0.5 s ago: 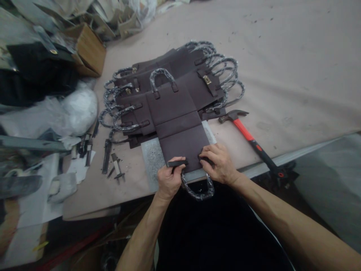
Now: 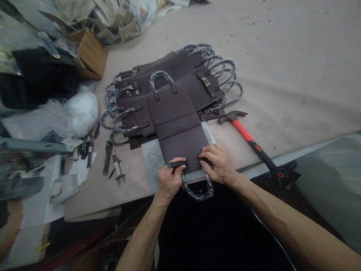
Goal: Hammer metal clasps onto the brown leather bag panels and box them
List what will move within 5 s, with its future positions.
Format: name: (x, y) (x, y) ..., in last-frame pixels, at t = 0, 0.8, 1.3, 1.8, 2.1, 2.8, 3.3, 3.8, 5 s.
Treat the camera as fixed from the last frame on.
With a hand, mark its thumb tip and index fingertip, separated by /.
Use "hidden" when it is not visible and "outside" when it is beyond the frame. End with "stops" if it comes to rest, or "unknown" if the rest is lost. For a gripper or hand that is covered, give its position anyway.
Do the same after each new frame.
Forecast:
red and black claw hammer: (252, 142) (252, 142) (254, 156) (238, 161) (233, 175) (244, 140) (251, 143) stops
flat steel chisel punch: (178, 163) (183, 161) (185, 160) (187, 160) (186, 161) (183, 162) (184, 164) (177, 163) (186, 160)
left hand: (183, 163)/(184, 159) (186, 163)/(189, 160) (187, 163)/(190, 160) (187, 163)/(190, 160) (187, 163)/(191, 160) (189, 165)/(189, 161) (189, 165)/(188, 161) (183, 163)/(184, 161) (190, 161)/(192, 159)
right hand: (201, 161)/(199, 159) (214, 153)/(212, 148) (240, 148)/(247, 152) (237, 184)/(245, 186) (229, 182)/(241, 189) (229, 142)/(228, 136) (200, 163)/(193, 153) stops

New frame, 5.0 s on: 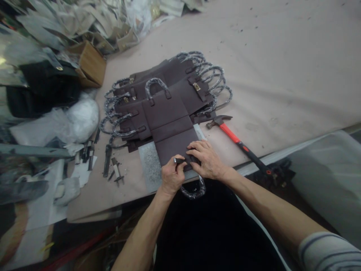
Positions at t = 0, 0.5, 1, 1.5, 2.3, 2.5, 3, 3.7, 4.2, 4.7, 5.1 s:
red and black claw hammer: (239, 143) (237, 142) (238, 152) (226, 174) (227, 144) (229, 146) stops
brown leather bag panel with handles: (171, 130) (170, 132) (170, 132) (170, 132) (170, 132) (170, 133) (171, 131) (170, 130) (167, 130) stops
flat steel chisel punch: (179, 160) (182, 159) (182, 158) (184, 159) (181, 159) (180, 159) (141, 156) (135, 164) stops
left hand: (182, 161)/(184, 159) (184, 161)/(186, 159) (184, 161)/(186, 159) (185, 161)/(186, 159) (184, 162)/(187, 158) (183, 162)/(186, 160) (141, 153)/(143, 152) (131, 164)/(133, 163) (108, 172)/(112, 169) (115, 173)/(117, 171) (111, 170)/(111, 171)
right hand: (191, 163)/(185, 155) (236, 149)/(237, 145) (228, 165)/(236, 173) (228, 180)/(238, 187) (218, 146)/(219, 141) (193, 161)/(189, 149) (189, 165)/(183, 153) stops

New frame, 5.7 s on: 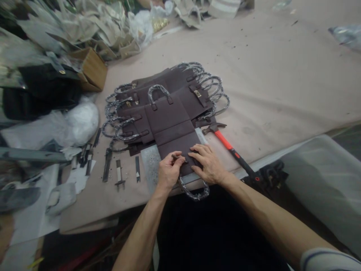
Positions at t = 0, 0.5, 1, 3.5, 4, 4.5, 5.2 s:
brown leather bag panel with handles: (174, 135) (176, 135) (176, 136) hidden hidden (173, 142) (169, 141)
thin round steel punch: (178, 157) (178, 160) (182, 162) hidden hidden (126, 181) (116, 197)
left hand: (182, 157)/(181, 154) (181, 159)/(179, 158) (183, 162)/(183, 161) unknown

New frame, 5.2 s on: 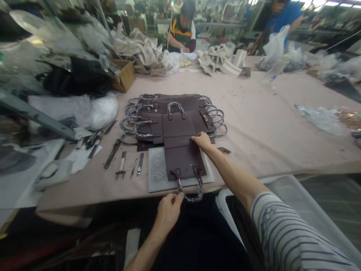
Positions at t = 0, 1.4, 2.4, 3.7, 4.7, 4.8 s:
brown leather bag panel with handles: (180, 142) outside hidden hidden hidden hidden
brown leather bag panel with metal clasp: (198, 122) (198, 122) (198, 122) (177, 160) (180, 142) (180, 141)
left hand: (180, 191)/(180, 200) outside (139, 175)/(141, 170) (129, 190)/(143, 186) (174, 165)/(173, 156) (174, 164)/(173, 155)
right hand: (192, 139)/(196, 138) (52, 266)/(61, 243) (184, 168)/(180, 162) (217, 124)/(214, 124) (191, 188)/(193, 188) (190, 187)/(192, 187)

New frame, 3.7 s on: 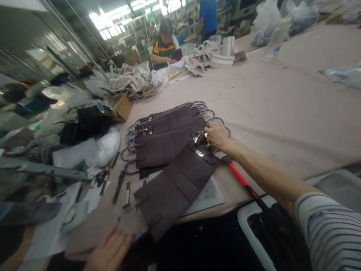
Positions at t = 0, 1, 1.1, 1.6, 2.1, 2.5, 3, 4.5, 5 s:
brown leather bag panel with metal clasp: (178, 187) (169, 170) (169, 169) (166, 170) (168, 170) (168, 166) stops
two-pronged steel punch: (127, 196) (127, 196) (127, 196) (126, 191) (122, 191) (149, 201) (147, 207) (152, 206) (156, 205)
left hand: (118, 249)/(134, 238) (172, 196)/(170, 185) (173, 195)/(170, 184) (128, 196)/(124, 198) (129, 195)/(125, 195) (157, 200)/(156, 197) (157, 205)/(157, 203) (162, 204)/(162, 202) (165, 204)/(165, 203)
right hand: (208, 135)/(206, 135) (191, 227)/(197, 224) (190, 226)/(197, 221) (185, 203)/(181, 186) (187, 202)/(180, 187) (184, 204)/(178, 187) stops

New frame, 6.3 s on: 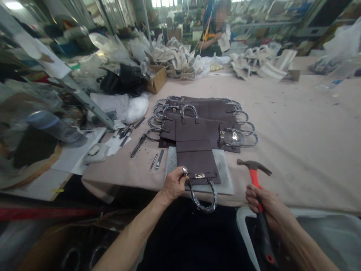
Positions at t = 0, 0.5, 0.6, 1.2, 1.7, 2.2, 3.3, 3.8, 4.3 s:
red and black claw hammer: (258, 194) (255, 156) (327, 161) (263, 183) stops
brown leather bag panel with metal clasp: (194, 148) (194, 148) (194, 148) (194, 148) (196, 144) (199, 142) (203, 142) stops
two-pronged steel punch: (185, 172) (187, 171) (186, 170) (183, 173) (181, 174) (197, 163) (204, 172) (208, 174) (207, 173)
left hand: (186, 175)/(189, 173) (186, 176)/(190, 173) (186, 175)/(190, 173) (186, 176)/(187, 174) (185, 174)/(186, 173) (207, 167)/(206, 167) (214, 174)/(213, 171) stops
right hand: (247, 180)/(251, 187) (243, 167)/(244, 176) (260, 167)/(245, 175) (257, 174)/(260, 184) (205, 180)/(206, 166) (219, 180)/(215, 171) (219, 181)/(218, 178) (221, 181)/(219, 177) (261, 185)/(264, 185)

